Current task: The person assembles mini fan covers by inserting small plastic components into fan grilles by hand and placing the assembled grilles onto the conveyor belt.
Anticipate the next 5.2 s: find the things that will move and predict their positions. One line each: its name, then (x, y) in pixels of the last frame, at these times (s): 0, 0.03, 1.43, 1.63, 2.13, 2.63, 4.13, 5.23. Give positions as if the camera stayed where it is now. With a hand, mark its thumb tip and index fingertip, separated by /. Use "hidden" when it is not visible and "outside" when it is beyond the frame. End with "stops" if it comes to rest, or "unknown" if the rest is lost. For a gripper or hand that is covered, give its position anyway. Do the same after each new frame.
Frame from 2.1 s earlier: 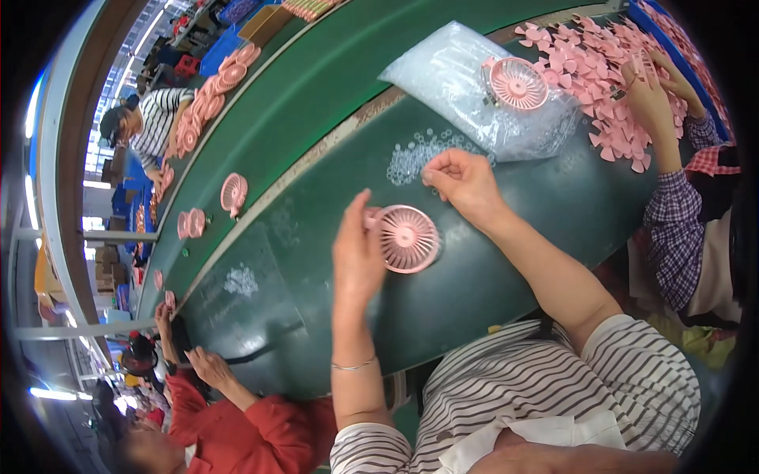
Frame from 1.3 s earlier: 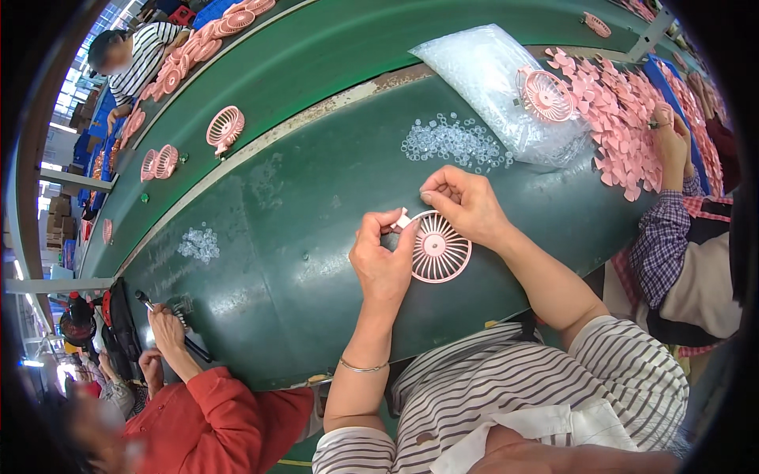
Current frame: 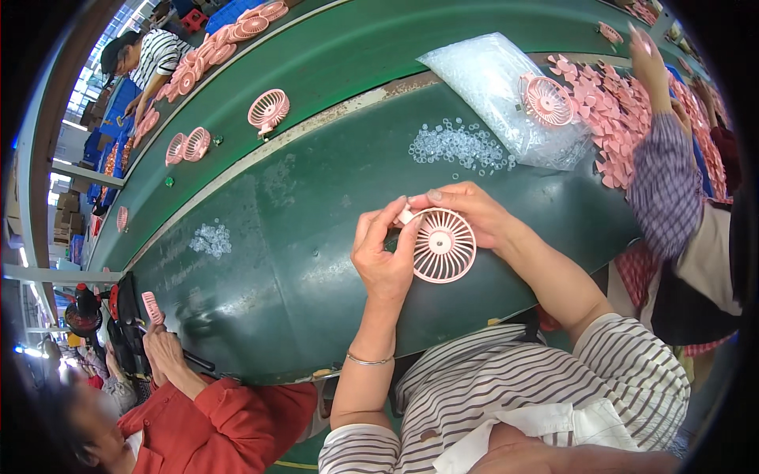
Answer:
pink fan grille: (441, 244) (439, 244) (582, 97) (582, 97) (582, 97) (582, 97) (582, 97) hidden
pink fan grille: (268, 109) (268, 109) (303, 88) (311, 91) (399, 201) (439, 235) (438, 234) (447, 245)
left hand: (414, 221)/(398, 200) (413, 221)/(397, 199) (295, 96)/(296, 111) (294, 107)/(293, 115) (356, 189)/(353, 184) (410, 219)/(396, 197) (409, 215)/(395, 207) (427, 224)/(410, 214)
right hand: (431, 193)/(412, 204) (431, 193)/(411, 205) (452, 183)/(457, 176) (451, 184)/(457, 178) (453, 163)/(447, 157) (438, 191)/(435, 186) (439, 189)/(435, 184) (434, 206)/(425, 201)

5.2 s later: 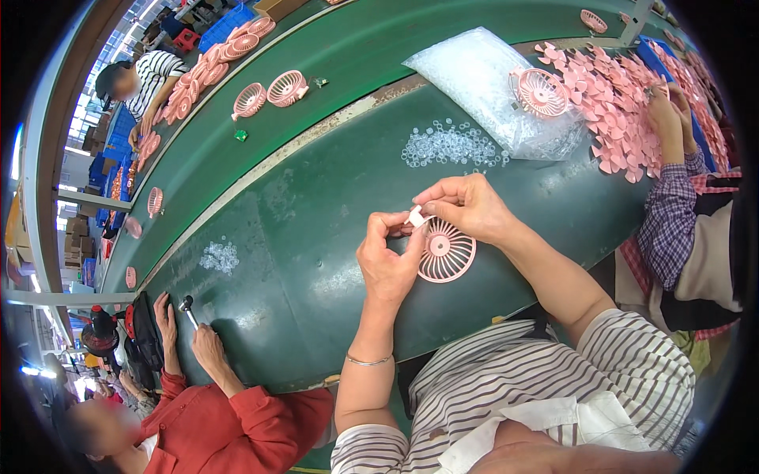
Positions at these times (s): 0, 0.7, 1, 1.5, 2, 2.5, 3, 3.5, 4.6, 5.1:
pink fan grille: (441, 246) (428, 242) (397, 233) (501, 68) (549, 88) (549, 88) (549, 88) hidden hidden hidden
pink fan grille: (287, 88) (287, 88) (287, 88) (287, 88) (327, 57) (405, 205) (448, 228) (444, 237) (612, 80) (612, 80)
pink fan grille: (249, 100) (249, 100) (249, 100) (249, 100) (249, 100) (249, 100) (249, 100) (249, 100) (249, 100) (373, 28)
left hand: (423, 227)/(406, 219) (406, 223)/(391, 199) (366, 215)/(351, 198) (474, 52)/(459, 48) (325, 84)/(322, 84) (394, 183)/(380, 190) (413, 208)/(406, 190) (424, 215)/(403, 197) (502, 51)/(488, 45) (344, 42)/(328, 49)
right hand: (428, 209)/(420, 204) (426, 190)/(405, 202) (456, 157)/(449, 161) (459, 191)/(462, 181) (467, 196)/(465, 189) (449, 174)/(450, 171) (444, 183)/(438, 176) (435, 190)/(428, 184) (426, 186)/(425, 192) (418, 230)/(410, 228)

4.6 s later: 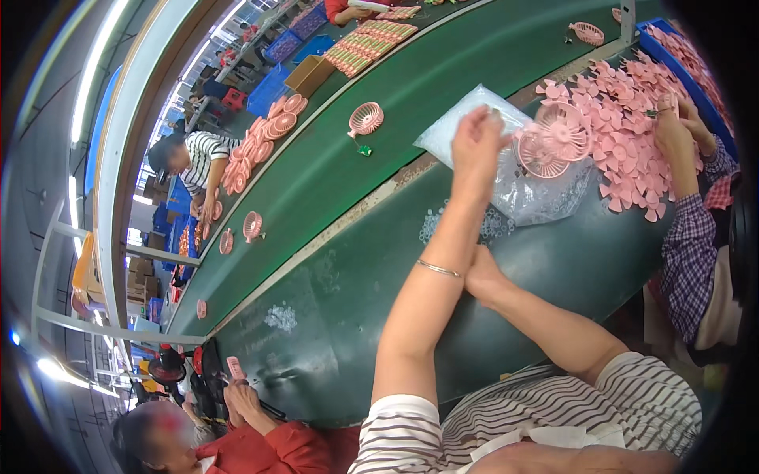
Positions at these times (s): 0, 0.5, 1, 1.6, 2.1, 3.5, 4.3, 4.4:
pink fan grille: (365, 118) (386, 106) (406, 274) (425, 324) (430, 319) (407, 335) (579, 117) (579, 117)
left hand: (489, 117)/(480, 110) (367, 120)/(355, 127) (379, 251)/(369, 232) (429, 294)/(411, 279) (433, 293)/(419, 279) (418, 293)/(408, 278) (512, 98)/(493, 82) (472, 106)/(455, 94)
right hand: (441, 261)/(441, 265) (434, 300)/(429, 298) (452, 248)/(445, 243) (445, 264)/(438, 258) (446, 259)/(442, 253) (429, 277)/(418, 280) (487, 254)/(488, 248) (484, 256)/(484, 252)

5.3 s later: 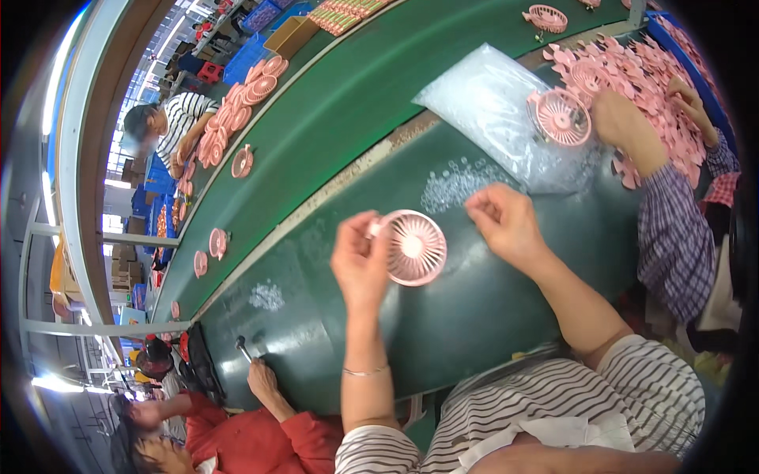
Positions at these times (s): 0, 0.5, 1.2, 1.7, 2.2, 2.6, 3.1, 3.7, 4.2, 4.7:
pink fan grille: (410, 248) (460, 301) (458, 300) (451, 292) (472, 297) (408, 269) (591, 134) stops
left hand: (382, 223)/(369, 212) (444, 269)/(428, 251) (445, 273)/(429, 265) (431, 268)/(413, 259) (446, 274)/(433, 262) (386, 267)/(376, 255) (560, 133)/(533, 99) unknown
right hand: (473, 212)/(473, 206) (445, 244)/(441, 236) (443, 252)/(438, 248) (439, 265)/(429, 259) (446, 233)/(449, 258) (454, 209)/(451, 198) (451, 219)/(451, 208) (439, 234)/(444, 229) (452, 228)/(453, 220) (454, 219)/(458, 214)

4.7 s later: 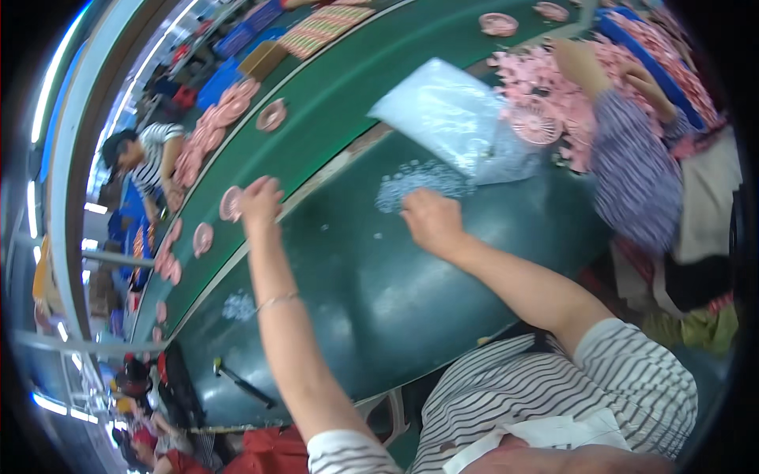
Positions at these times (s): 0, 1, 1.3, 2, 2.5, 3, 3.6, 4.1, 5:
pink fan grille: (272, 115) (281, 110) (230, 151) (290, 246) (406, 301) (420, 294) (417, 286) (409, 290) (404, 294)
pink fan grille: (232, 204) (232, 204) (232, 204) (275, 277) (288, 281) stops
left hand: (273, 179)/(267, 176) (296, 127)/(282, 114) (251, 151)/(243, 153) (307, 266)/(296, 262) (424, 304)/(416, 297) (402, 262)/(395, 252) (384, 267)/(378, 261) (376, 266)/(370, 266) (373, 268)/(366, 269)
right hand: (408, 216)/(412, 210) (399, 257)/(402, 251) (401, 250)/(404, 244) (393, 238)/(396, 235) (402, 204)/(405, 206) (395, 229)/(398, 228) (395, 244)/(395, 243) (394, 256)/(390, 253) (388, 267)/(383, 259)

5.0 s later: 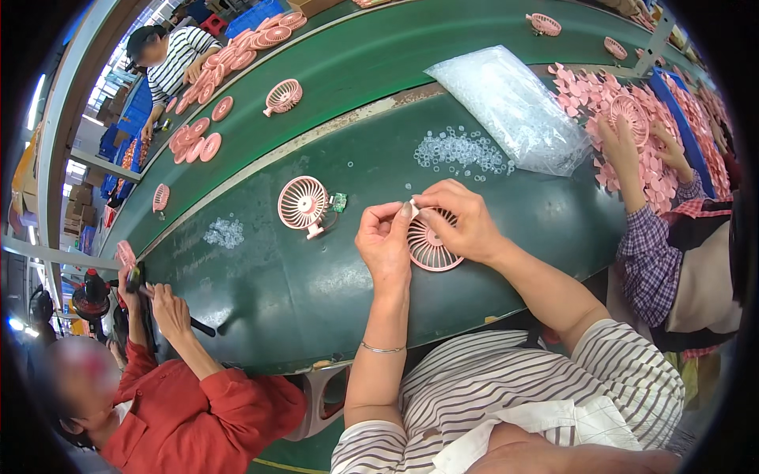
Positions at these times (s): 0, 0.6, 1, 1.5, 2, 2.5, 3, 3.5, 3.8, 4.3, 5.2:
pink fan grille: (435, 238) (442, 228) (439, 235) (373, 165) (558, 118) stops
pink fan grille: (283, 96) (283, 96) (283, 96) (283, 96) (283, 96) (334, 66) (400, 241) (386, 256) (393, 243) (395, 245) (391, 235)
left hand: (407, 206)/(399, 206) (408, 206)/(401, 196) (412, 214)/(404, 198) (351, 165)/(333, 151) (378, 59)/(357, 61) (310, 82)/(304, 86) (372, 208)/(371, 194) (394, 217)/(389, 201) (396, 217)/(388, 202) (401, 215)/(392, 199) (392, 213)/(383, 193)
right hand: (426, 208)/(422, 199) (431, 200)/(425, 189) (426, 209)/(414, 201) (418, 192)/(413, 172) (414, 193)/(416, 186) (397, 205)/(394, 204) (402, 178)/(402, 176) (412, 188)/(414, 185) (416, 188)/(416, 184) (412, 192)/(413, 188) (400, 216)/(390, 189)

